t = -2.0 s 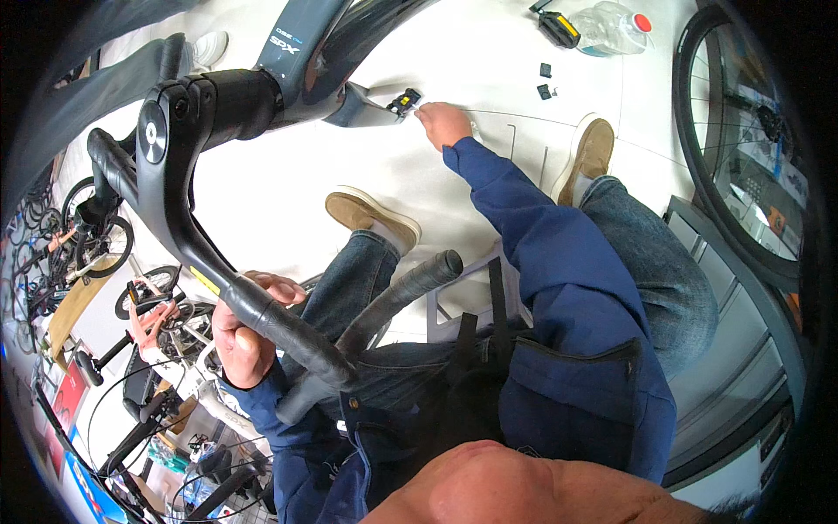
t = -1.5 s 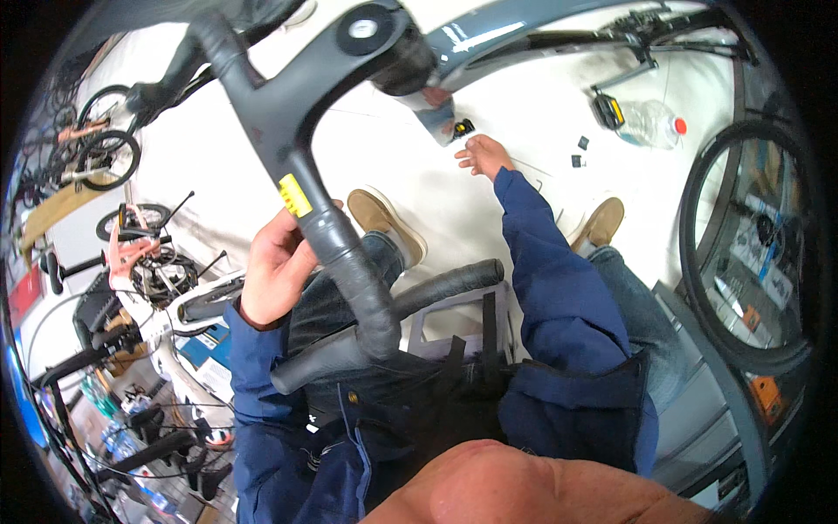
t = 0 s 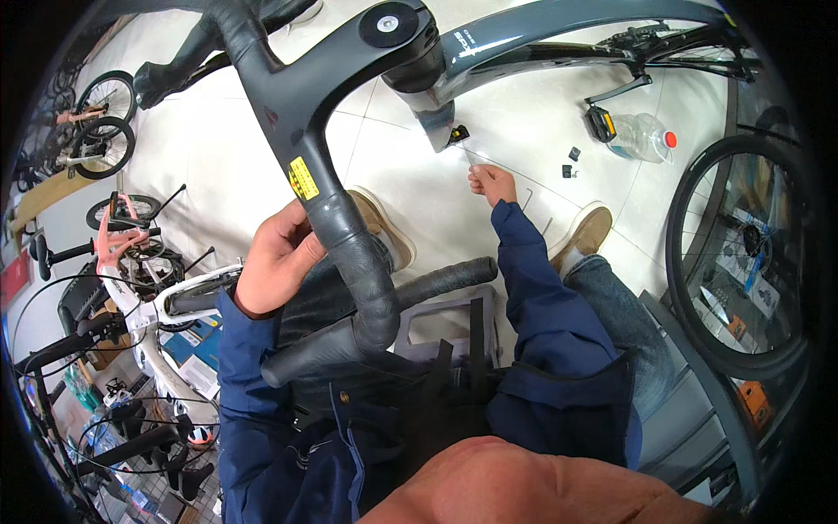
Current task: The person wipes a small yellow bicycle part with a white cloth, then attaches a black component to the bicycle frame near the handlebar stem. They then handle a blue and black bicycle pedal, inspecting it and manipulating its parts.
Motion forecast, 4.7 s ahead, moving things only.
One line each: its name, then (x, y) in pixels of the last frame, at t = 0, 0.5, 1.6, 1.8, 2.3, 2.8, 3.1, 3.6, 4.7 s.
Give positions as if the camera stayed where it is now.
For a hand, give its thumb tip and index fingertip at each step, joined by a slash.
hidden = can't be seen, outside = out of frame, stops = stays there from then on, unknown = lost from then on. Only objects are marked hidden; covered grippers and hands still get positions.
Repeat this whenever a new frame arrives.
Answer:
small silver hex key: (467, 157) (469, 157) (507, 147) (521, 174) stops
left hand: (330, 237)/(341, 210) (329, 239)/(340, 217) (304, 226)/(334, 215) (290, 255)/(329, 232) (323, 289)/(337, 226) (285, 220)/(305, 193) (238, 202)/(262, 176) (207, 263)/(217, 227) (198, 255)/(214, 281)
right hand: (476, 167)/(470, 169) (472, 166)/(467, 169) (496, 148)/(498, 141) (458, 138)/(459, 136) (455, 132)/(458, 131) (501, 147)/(494, 146) (572, 130)/(562, 126) (640, 208)/(639, 187) (624, 224)/(619, 210)

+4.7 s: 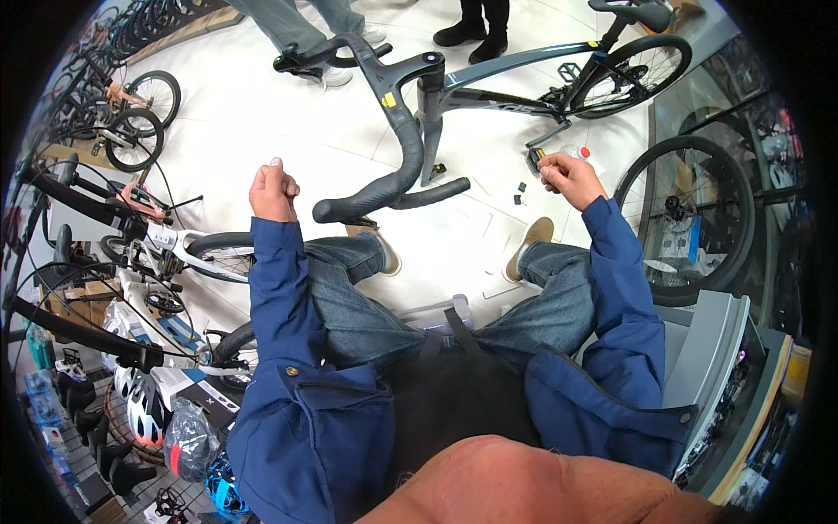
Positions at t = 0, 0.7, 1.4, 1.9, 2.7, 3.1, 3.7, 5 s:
gray-blue road bicycle without front wheel: (435, 100) (435, 100) (435, 100) (435, 100) (435, 100) (435, 100) (435, 100) (451, 59)

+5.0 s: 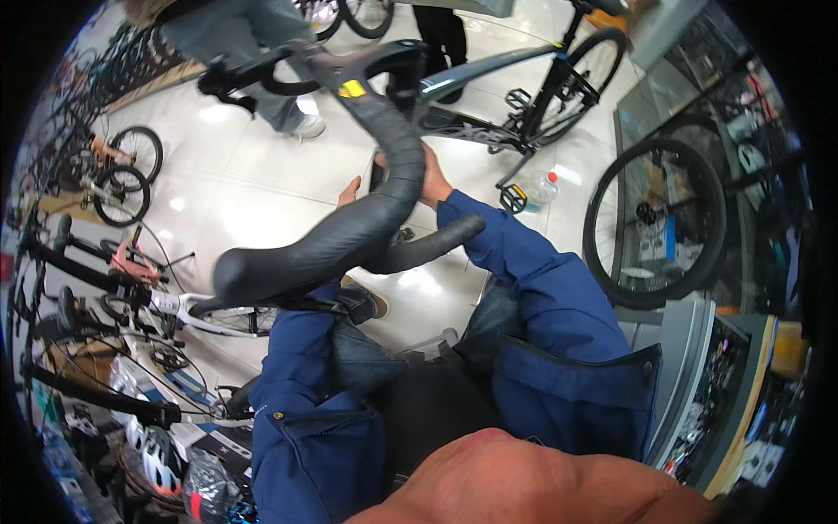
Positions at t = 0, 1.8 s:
gray-blue road bicycle without front wheel: (416, 115) (386, 203)
left hand: (387, 225)/(363, 179) (317, 214)/(304, 176)
right hand: (384, 158)/(386, 144) (405, 83)/(365, 96)

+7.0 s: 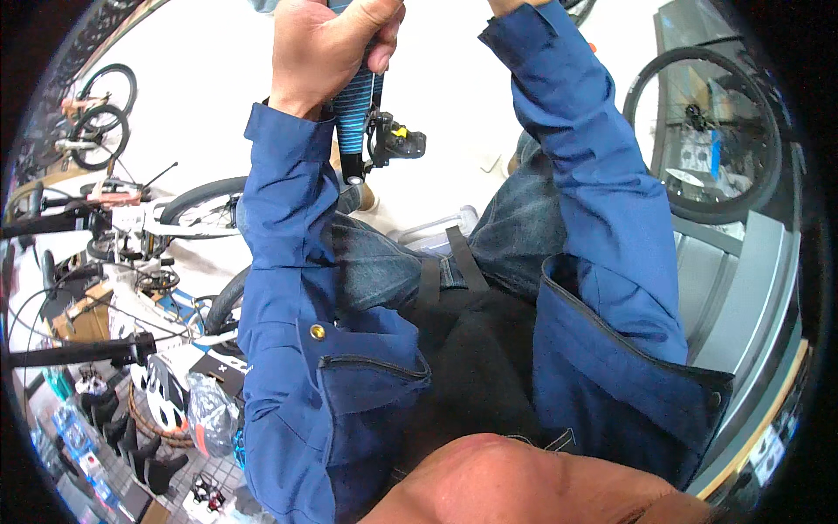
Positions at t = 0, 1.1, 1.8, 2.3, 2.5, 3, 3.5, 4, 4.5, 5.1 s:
gray-blue road bicycle without front wheel: (354, 89) (436, 71) (410, 77) (425, 77) (417, 81) (387, 4) outside outside outside (404, 95)
left hand: outside outside outside outside outside outside (452, 0)/outside (454, 7)/outside (469, 6)/outside outside

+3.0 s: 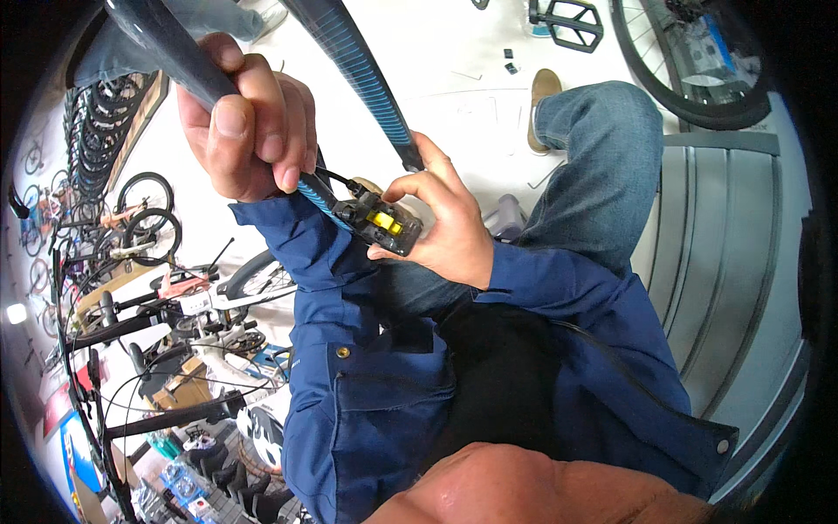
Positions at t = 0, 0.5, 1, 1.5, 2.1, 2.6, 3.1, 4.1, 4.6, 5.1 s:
gray-blue road bicycle without front wheel: (242, 115) (223, 112) (223, 113) (236, 101) (324, 159) (344, 170) (347, 165) (335, 160) (316, 160) (279, 124)
left hand: (208, 112)/(233, 42) (231, 121)/(242, 45) (238, 124)/(254, 60) (251, 106)/(262, 35) (271, 49)/(256, 22) (299, 27)/(285, 16) (319, 23)/(295, 3) (303, 42)/(284, 22) (249, 56)/(263, 20) (254, 141)/(313, 93)
right hand: (375, 255)/(391, 197) (379, 243)/(395, 185) (383, 236)/(398, 182) (384, 238)/(396, 177) (399, 237)/(384, 147) (403, 235)/(370, 138) (404, 232)/(374, 132) (406, 227)/(399, 153) (337, 1)/(348, 45) outside/(335, 28)

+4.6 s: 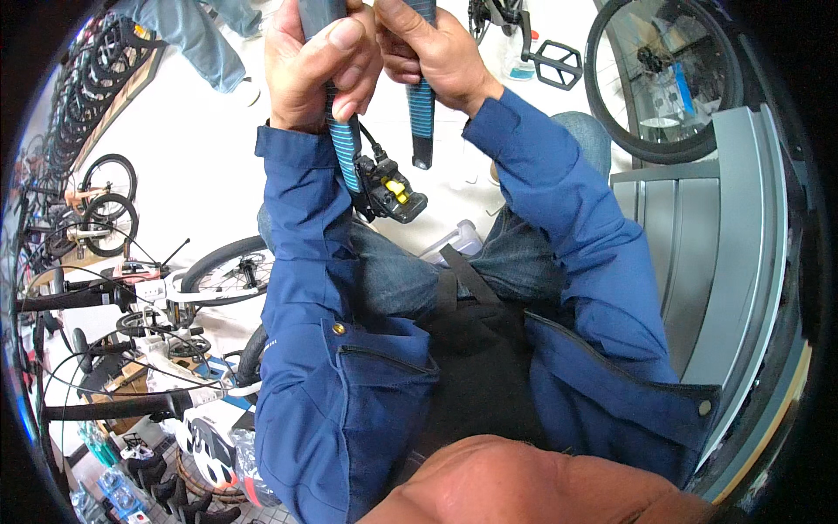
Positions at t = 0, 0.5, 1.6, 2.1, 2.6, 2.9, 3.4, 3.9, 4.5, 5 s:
gray-blue road bicycle without front wheel: (340, 124) (318, 86) (205, 118) (219, 123) (235, 127) (243, 133) (281, 130) (332, 53) (366, 14) (314, 27)
left hand: (355, 9)/outside (289, 96)/(336, 79) (282, 211)/(294, 213) (277, 220)/(293, 211) (260, 189)/(292, 207) (255, 213)/(291, 198) (261, 183)/(312, 169) (312, 136)/(368, 130) (331, 144)/(377, 119) (288, 170)/(357, 157)
right hand: (392, 5)/(382, 44) outside/(382, 25) (298, 31)/(308, 42) (300, 28)/(307, 45) (303, 21)/(309, 42) (309, 11)/(304, 29) outside/(344, 15) outside outside outside

